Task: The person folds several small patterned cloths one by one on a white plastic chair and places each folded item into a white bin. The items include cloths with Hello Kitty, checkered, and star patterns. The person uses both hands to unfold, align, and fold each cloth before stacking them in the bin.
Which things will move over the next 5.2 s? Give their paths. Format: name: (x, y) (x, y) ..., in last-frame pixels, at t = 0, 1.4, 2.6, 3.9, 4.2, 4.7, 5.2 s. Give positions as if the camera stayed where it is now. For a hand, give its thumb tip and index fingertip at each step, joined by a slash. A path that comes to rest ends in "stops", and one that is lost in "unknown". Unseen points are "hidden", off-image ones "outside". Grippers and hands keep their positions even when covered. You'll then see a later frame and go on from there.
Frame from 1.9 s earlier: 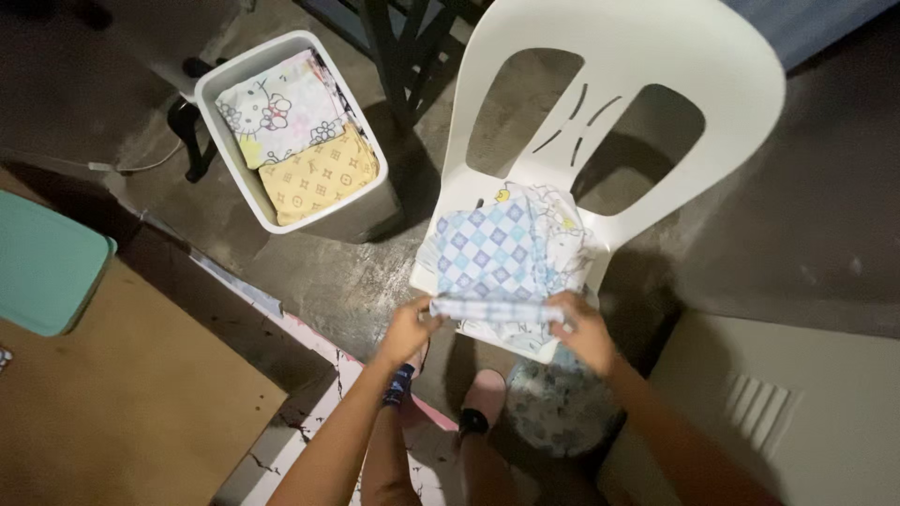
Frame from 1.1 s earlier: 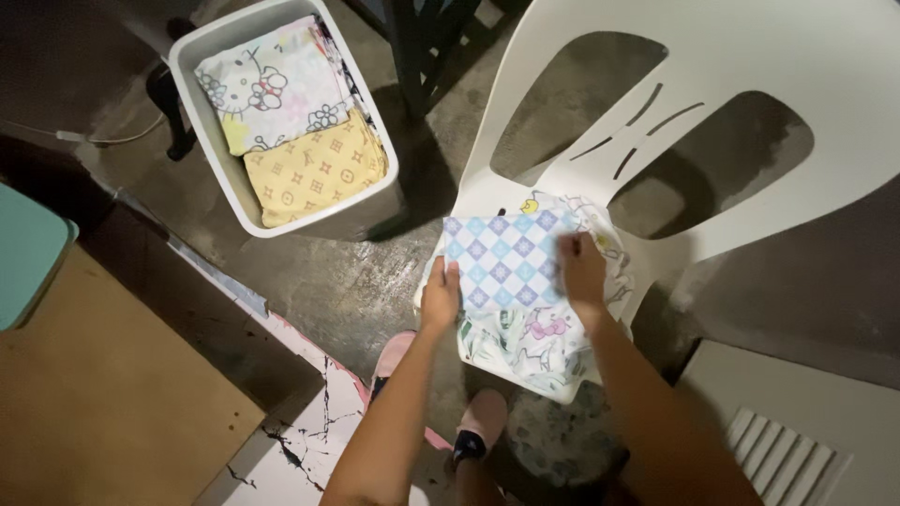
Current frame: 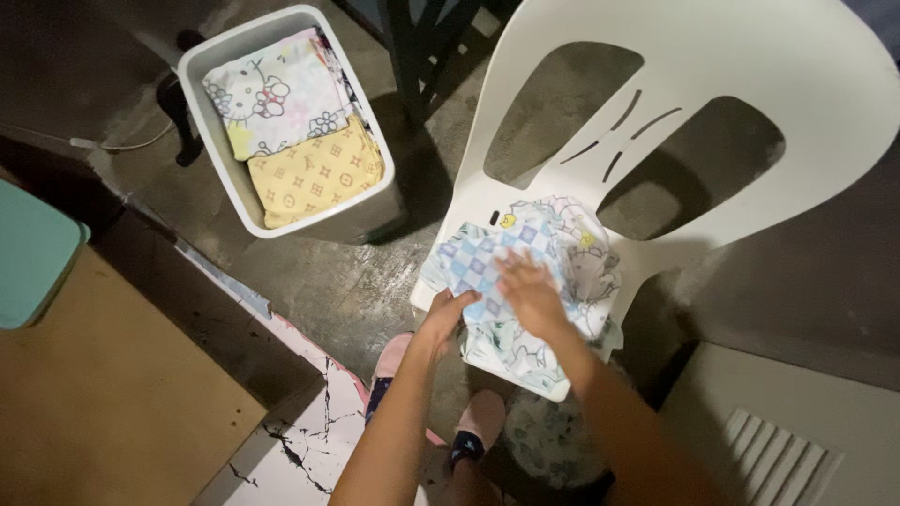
blue checkered cloth: (495, 267) (240, 178) (271, 202) stops
white cloth with green leaf print: (506, 349) (506, 349) (498, 328) (518, 312) (556, 296) (591, 281) (652, 297)
crumpled Hello Kitty cloth: (579, 260) (579, 260) (550, 263) (597, 262) (597, 262) hidden hidden
left hand: (480, 294)/(480, 289) (265, 219)/(254, 209) (481, 320)/(473, 272) (540, 284)/(532, 256) (559, 291)/(554, 247) (656, 239)/(625, 218) outside
right hand: (497, 285)/(495, 255) (348, 202)/(350, 169) (530, 316)/(542, 280) (537, 312)/(544, 282) (624, 297)/(622, 284) (843, 243)/(837, 224) outside

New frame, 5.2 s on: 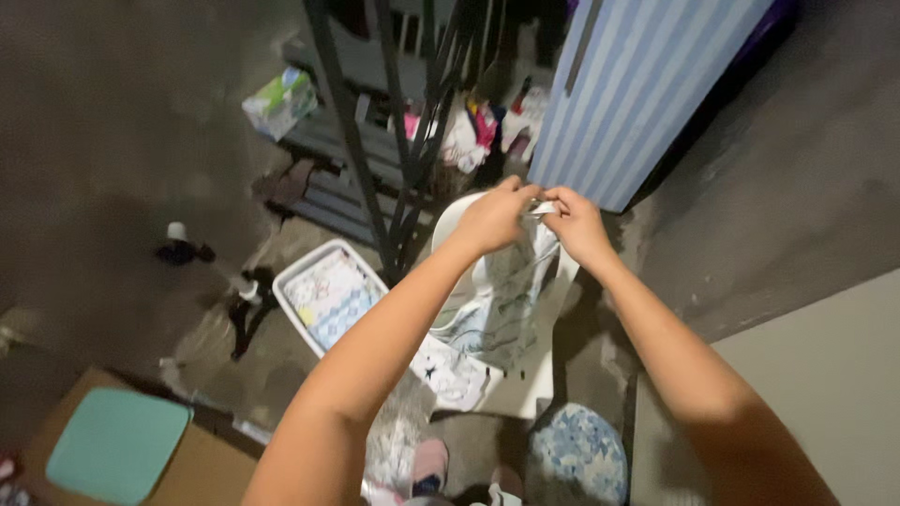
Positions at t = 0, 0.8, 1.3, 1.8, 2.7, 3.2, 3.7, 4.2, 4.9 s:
white cloth with green leaf print: (506, 288) (510, 275) (532, 275) (545, 264) (551, 283) (546, 273) (540, 248) (513, 276) (532, 269)
left hand: (517, 225)/(536, 195) (516, 200)/(517, 207) (511, 214)/(514, 206) (466, 187)/(491, 194) (538, 220)/(538, 216) (534, 211)/(539, 183) (470, 206)/(480, 201) (535, 224)/(546, 208) (482, 248)/(475, 233)
right hand: (542, 216)/(538, 194) (573, 190)/(552, 193) (605, 176)/(586, 178) (632, 204)/(615, 204) (563, 200)/(549, 201) (559, 211)/(543, 217) (648, 175)/(628, 172) (546, 220)/(534, 203) (580, 241)/(561, 234)

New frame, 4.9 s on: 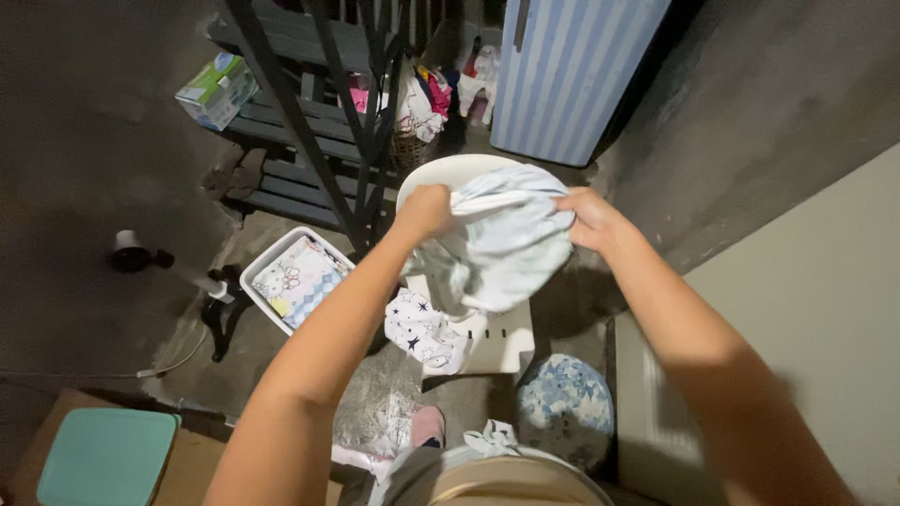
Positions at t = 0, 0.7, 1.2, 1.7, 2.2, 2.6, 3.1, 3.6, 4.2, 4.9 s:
white cloth with green leaf print: (499, 235) (508, 221) (495, 223) (479, 281) (519, 200) (503, 192) (540, 147) (538, 207) (535, 142) (613, 128)
left hand: (451, 220)/(443, 207) (443, 212)/(443, 200) (452, 204)/(463, 178) (458, 177)/(482, 180) (420, 221)/(426, 208) (406, 178)/(420, 141) (382, 74)/(370, 67) (411, 168)/(409, 164) (457, 144)/(412, 94) (486, 236)/(507, 226)
right hand: (546, 201)/(528, 196) (560, 183)/(546, 177) (553, 192)/(528, 189) (561, 331)/(541, 313) (611, 231)/(605, 218) (638, 186)/(641, 170) (690, 108)/(694, 92) (648, 208)/(642, 192) outside/(618, 25) outside/(748, 3)

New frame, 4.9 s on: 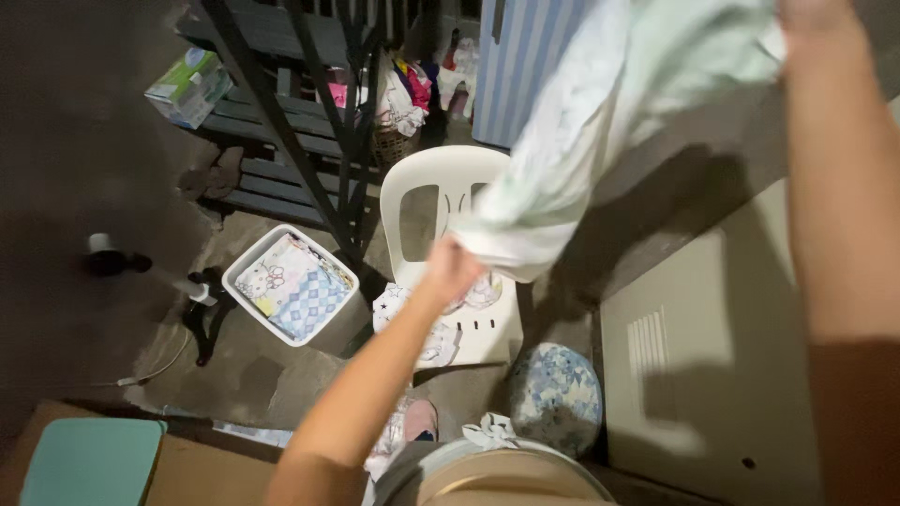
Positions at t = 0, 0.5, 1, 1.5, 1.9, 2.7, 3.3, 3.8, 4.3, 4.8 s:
white cloth with green leaf print: (591, 119) (512, 271) (473, 274) (469, 260) (470, 242) (503, 188) (510, 177) (502, 315) (492, 238) (501, 283)
left hand: (467, 230)/(488, 220) (491, 167)/(502, 171) (479, 189)/(483, 192) (478, 157)/(493, 165) (483, 189)/(467, 144) (346, 121)/(350, 116) (294, 40)/(322, 53) (381, 212)/(394, 213) (376, 178)/(367, 188) (405, 276)/(407, 273)
right hand: outside (523, 163)/(526, 181) (505, 183)/(500, 189) (525, 137)/(512, 142) (514, 109)/(518, 99) (696, 93)/(699, 78) (724, 69)/(700, 71) (631, 265)/(617, 269) (621, 188)/(612, 191) (596, 245)/(588, 249)

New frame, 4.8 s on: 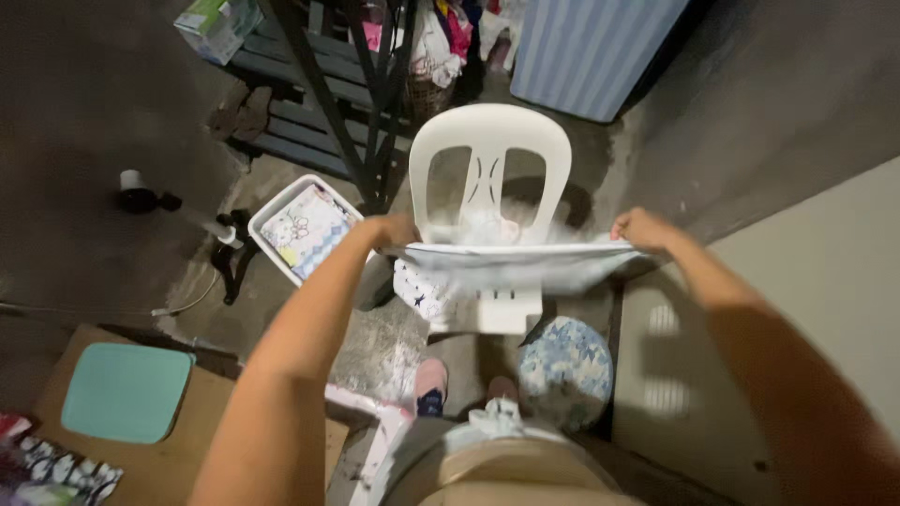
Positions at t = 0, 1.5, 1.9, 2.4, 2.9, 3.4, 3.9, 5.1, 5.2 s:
white cloth with green leaf print: (517, 263) (534, 114) (528, 97) (525, 158) (532, 129) (539, 126) (547, 8) (469, 293) (468, 315)
left hand: (418, 251)/(420, 247) (373, 68)/(381, 48) outside (322, 74)/(328, 72) (508, 69)/(517, 60) (455, 142)/(469, 99) (450, 89)/(442, 83) (442, 357)/(450, 344) (440, 371)/(450, 357)
right hand: (621, 228)/(612, 232) (736, 42)/(739, 25) outside (762, 75)/(757, 82) (551, 81)/(564, 65) (597, 49)/(608, 34) (652, 63)/(634, 54) (527, 340)/(521, 337) (527, 353)/(520, 349)

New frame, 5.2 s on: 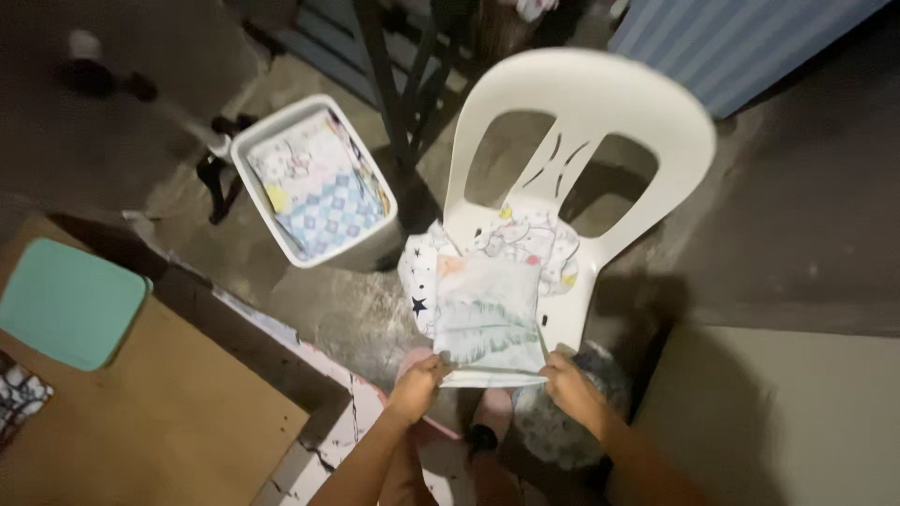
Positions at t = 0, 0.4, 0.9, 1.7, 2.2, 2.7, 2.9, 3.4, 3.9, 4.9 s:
white cloth with green leaf print: (488, 318) (495, 292) (491, 283) (508, 292) (551, 248) (402, 236) (326, 209) (277, 158) (291, 155) (290, 160)
white cloth with black stars: (419, 278) (419, 278) (419, 278) (439, 265) (504, 286) (527, 300) (527, 300) (527, 300) (521, 302) (509, 305)
left hand: (437, 380)/(453, 367) (453, 313)/(453, 302) (449, 254)/(445, 251) (448, 298)/(411, 292) (520, 294)/(517, 282) (364, 259)/(340, 222) (301, 240)/(288, 199) (269, 192)/(245, 169) (314, 174)/(287, 143) (463, 285)/(463, 252)
right hand: (548, 384)/(541, 376) (552, 313)/(552, 301) (520, 278)/(541, 269) (533, 289)/(529, 292) (590, 268)/(580, 264) (457, 235)/(472, 206) (382, 192)/(373, 176) (333, 152)/(311, 123) (310, 171)/(301, 139) (538, 248)/(526, 248)

